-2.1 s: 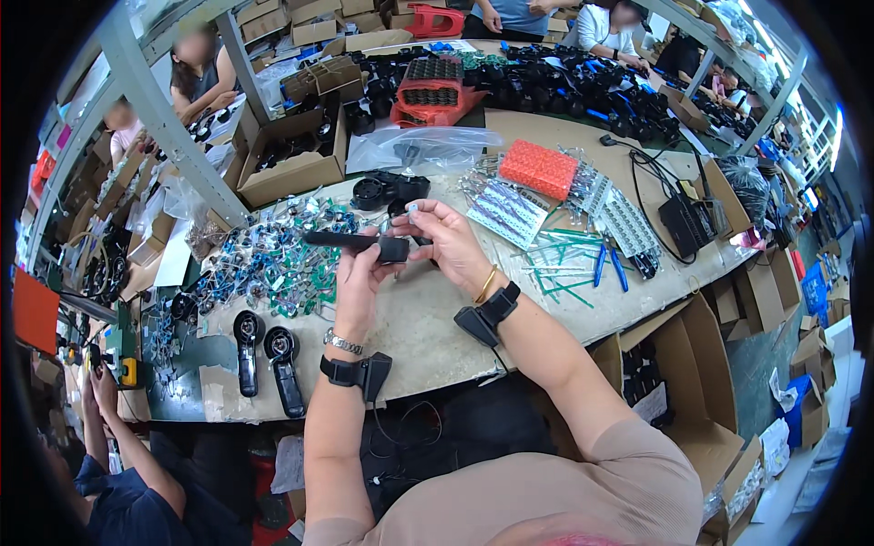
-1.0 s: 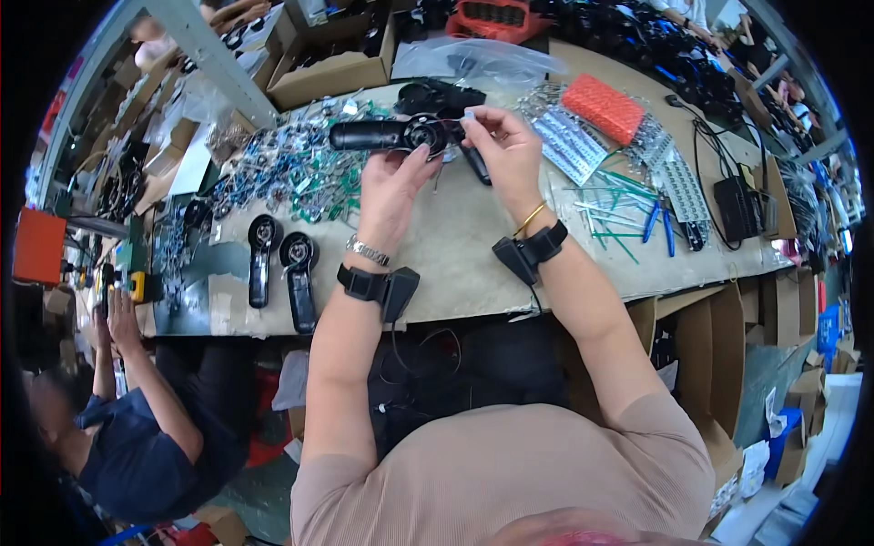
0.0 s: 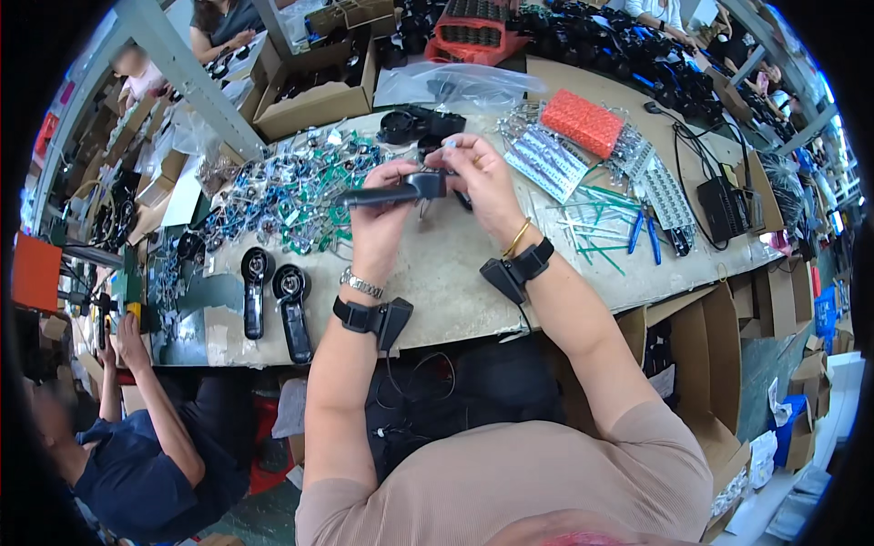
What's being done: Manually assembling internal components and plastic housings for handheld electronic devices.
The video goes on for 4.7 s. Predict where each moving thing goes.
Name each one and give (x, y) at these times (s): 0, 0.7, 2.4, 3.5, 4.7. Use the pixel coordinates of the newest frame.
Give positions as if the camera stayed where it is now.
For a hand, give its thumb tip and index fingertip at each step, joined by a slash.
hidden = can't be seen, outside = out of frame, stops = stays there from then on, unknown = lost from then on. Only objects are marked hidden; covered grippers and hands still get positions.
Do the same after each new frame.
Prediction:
black plastic fan housing: (396, 192) (396, 174) (371, 175) (358, 174) (361, 179)
small white circuit board with wires: (449, 145) (456, 140) hidden (410, 176) (414, 179)
left hand: (418, 195)/(411, 168) (421, 187)/(413, 161) (385, 170)/(389, 156) (388, 178)/(366, 166) (392, 183)/(367, 171)

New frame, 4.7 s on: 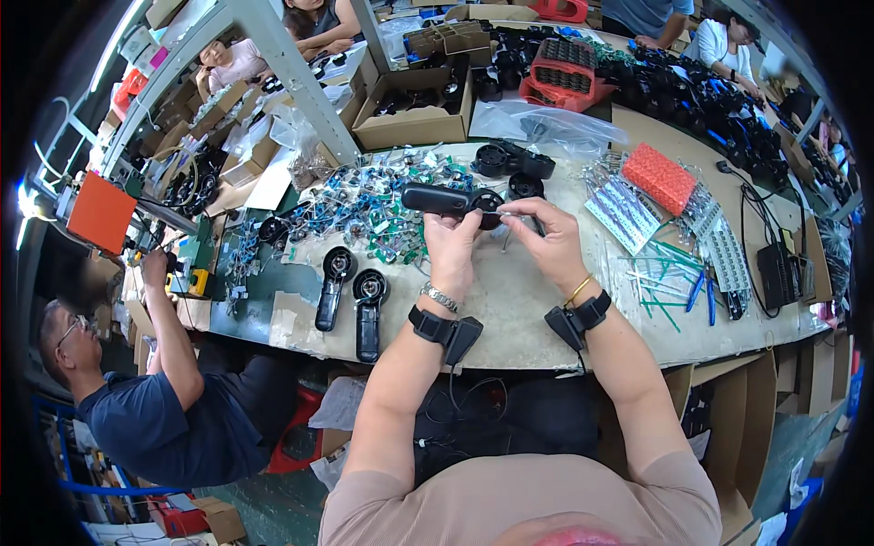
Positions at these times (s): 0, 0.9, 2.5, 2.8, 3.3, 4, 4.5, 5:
black plastic fan housing: (452, 203) (454, 201) (462, 200) (468, 202) (470, 192) (512, 221) (508, 243) (503, 238)
left hand: (481, 212)/(458, 197) (479, 210)/(461, 194) (472, 207)/(462, 193) (483, 213)/(471, 199) (490, 207)/(480, 192) (497, 219)/(506, 206) (494, 220)/(507, 211) (500, 212)/(506, 200)
right hand: (509, 222)/(505, 208) (512, 216)/(510, 203) (507, 216)/(508, 206) (504, 218)/(505, 205) (513, 213)/(514, 201) (531, 196)/(526, 190) (524, 201)/(518, 199) (519, 208)/(511, 201)

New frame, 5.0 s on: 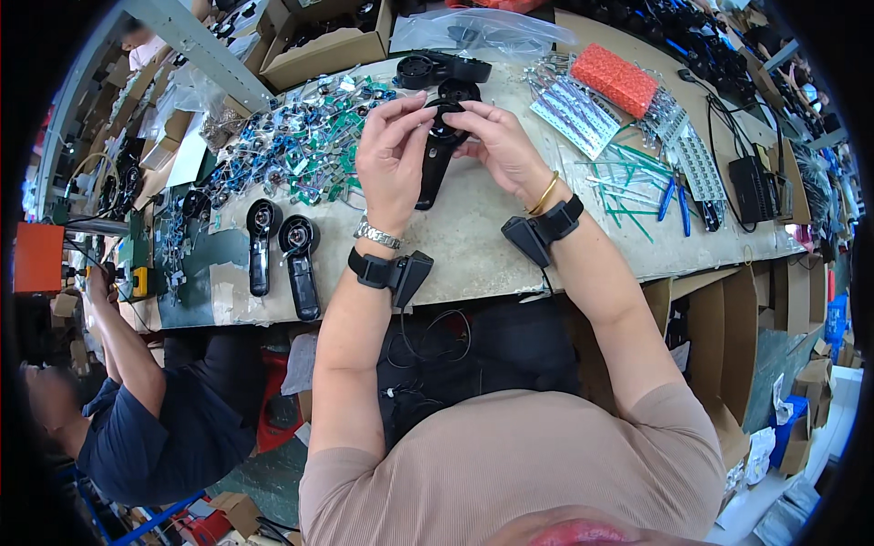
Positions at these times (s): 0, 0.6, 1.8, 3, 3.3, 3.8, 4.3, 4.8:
black plastic fan housing: (437, 153) (438, 131) (435, 127) (421, 132) (425, 130) (428, 122) (428, 129) (444, 139)
left hand: (429, 124)/(435, 109) (440, 133)/(436, 122) (438, 140)/(436, 132) (426, 142)/(417, 140) (431, 139)/(423, 138) (432, 132)/(422, 128) (431, 125)/(422, 119) (351, 119)/(340, 114)
right hand: (453, 117)/(442, 111) (459, 101)/(458, 94) (455, 103)/(462, 96) (432, 133)/(447, 99) (437, 130)/(452, 96) (456, 114)/(458, 90) (466, 96)/(456, 84) (462, 100)/(470, 83)

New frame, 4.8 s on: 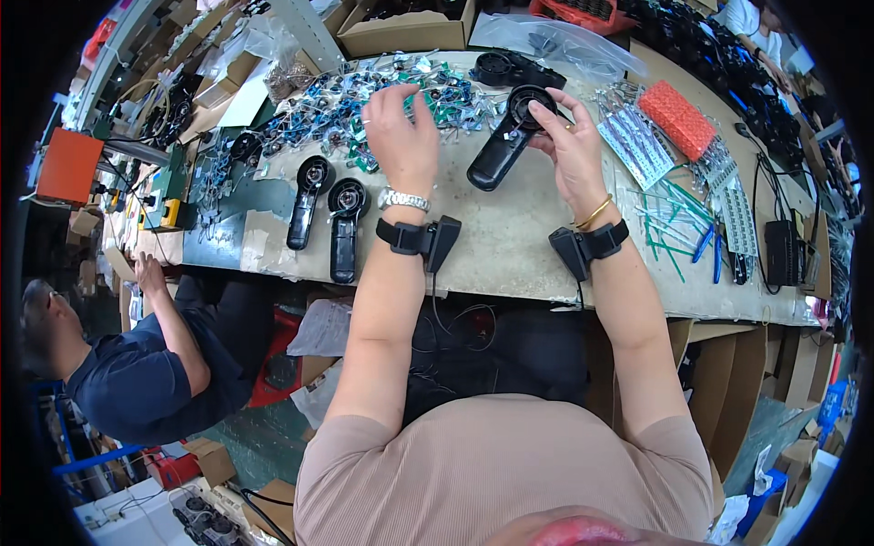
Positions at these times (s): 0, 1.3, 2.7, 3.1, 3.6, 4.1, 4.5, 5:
black plastic fan housing: (509, 139) (499, 152) (500, 154) (497, 155) (496, 156) (498, 155) (493, 138) (300, 200)
small round motor board with white wire: hidden hidden (504, 120) (501, 122) (501, 123) (504, 120) (500, 107) (293, 167)
left hand: (424, 99)/(414, 93) (413, 91)/(407, 79) (497, 121)/(487, 97) (499, 123)/(487, 101) (500, 126)/(488, 100) (502, 124)/(490, 102) (499, 116)/(489, 103) (292, 170)/(291, 174)
right hand: (535, 106)/(544, 92) (522, 116)/(517, 97) (521, 116)/(515, 97) (513, 120)/(508, 98) (515, 122)/(510, 100) (517, 119)/(513, 99) (526, 110)/(518, 94) (534, 104)/(521, 94)

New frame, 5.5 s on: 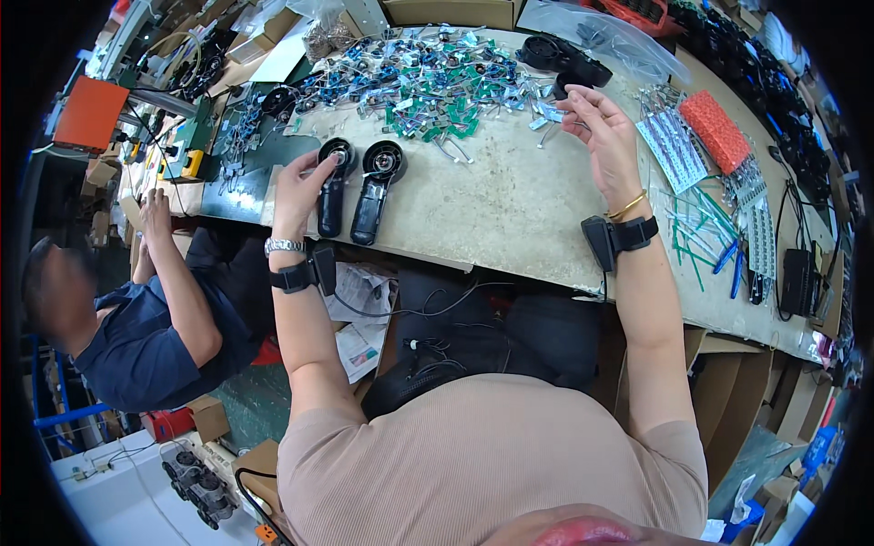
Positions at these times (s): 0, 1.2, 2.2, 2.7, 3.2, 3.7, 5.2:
black plastic fan housing: (332, 187) (312, 156) (306, 179) stops
black plastic fan housing: (374, 191) (338, 160) (335, 172) stops
black plastic fan housing: hidden (584, 101) (536, 117) (531, 128) (529, 142) stops
left hand: (332, 159)/(327, 162) (351, 161)/(331, 151) (434, 77)/(426, 60) (455, 60)/(441, 40) (455, 80)/(446, 68) (457, 118)/(452, 101) (515, 89)/(518, 83)
right hand: (576, 98)/(566, 89) (585, 119)/(596, 106) (538, 139)/(544, 119) (533, 141)/(536, 127) (551, 118)/(551, 111) (540, 131)/(539, 127) (553, 110)/(550, 108)

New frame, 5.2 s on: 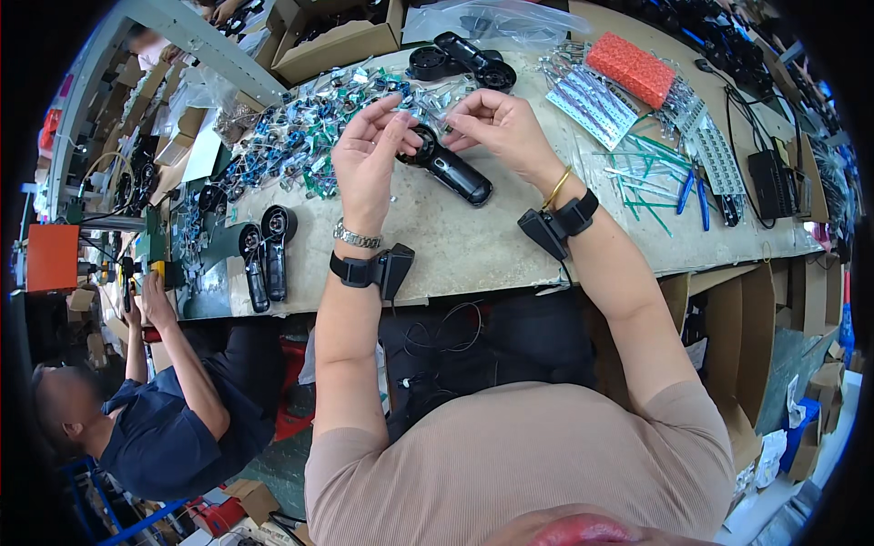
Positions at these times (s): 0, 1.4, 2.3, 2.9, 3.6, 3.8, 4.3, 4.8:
black plastic fan housing: (445, 64) (471, 62) (223, 274) (214, 264) stops
black plastic fan housing: (475, 60) (475, 60) (435, 68) (286, 182) (315, 203) stops
left hand: (403, 116)/(406, 108) (402, 111)/(404, 109) (203, 261)/(203, 259) (322, 348)/(327, 343) (400, 406)/(408, 404) (408, 432)/(415, 426) (415, 427)/(416, 424) (427, 451)/(431, 447)
right hand: (451, 119)/(448, 118) (491, 78)/(509, 57) (434, 86)/(426, 50) (311, 204)/(286, 184) (351, 386)/(343, 383) (393, 412)/(389, 407) (419, 406)/(415, 405) (434, 403)/(430, 401)

